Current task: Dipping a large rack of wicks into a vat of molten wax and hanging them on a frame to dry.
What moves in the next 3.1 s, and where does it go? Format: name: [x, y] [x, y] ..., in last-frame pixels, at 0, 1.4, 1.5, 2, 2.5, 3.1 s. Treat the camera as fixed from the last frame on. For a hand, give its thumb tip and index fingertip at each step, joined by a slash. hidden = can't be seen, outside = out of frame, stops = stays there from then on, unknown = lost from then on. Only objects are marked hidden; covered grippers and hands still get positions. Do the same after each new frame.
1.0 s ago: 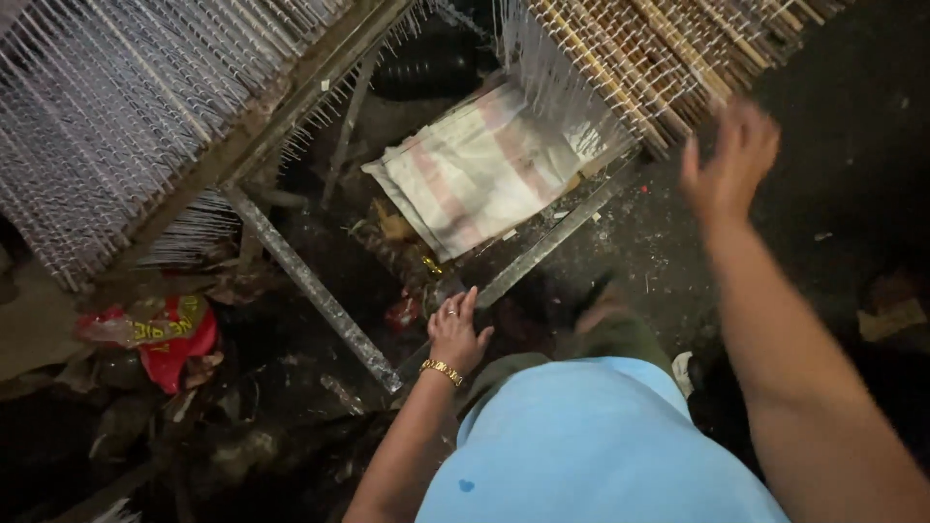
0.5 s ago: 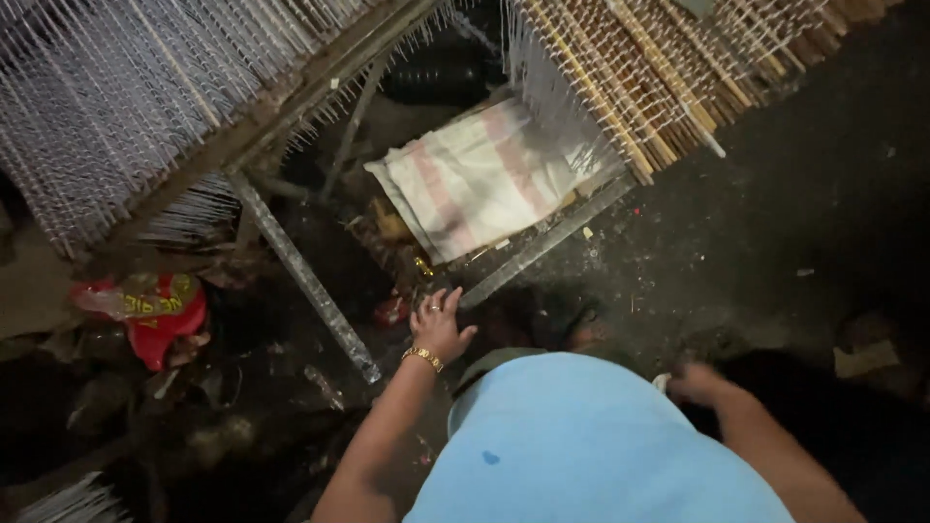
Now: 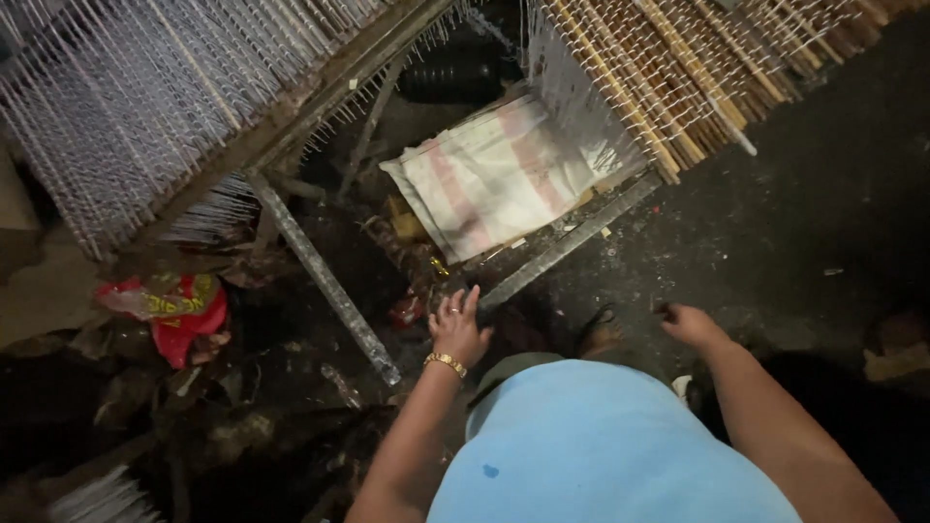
left hand: [489, 334]/[476, 288] [486, 304]/[459, 276] [498, 300]/[460, 277] [517, 305]/[478, 276] [517, 317]/[486, 278] [643, 321]/[664, 291]
right hand: [659, 323]/[663, 315] [699, 364]/[695, 369] [695, 359]/[695, 370] [731, 324]/[738, 316] [682, 363]/[680, 356] [691, 318]/[678, 317]

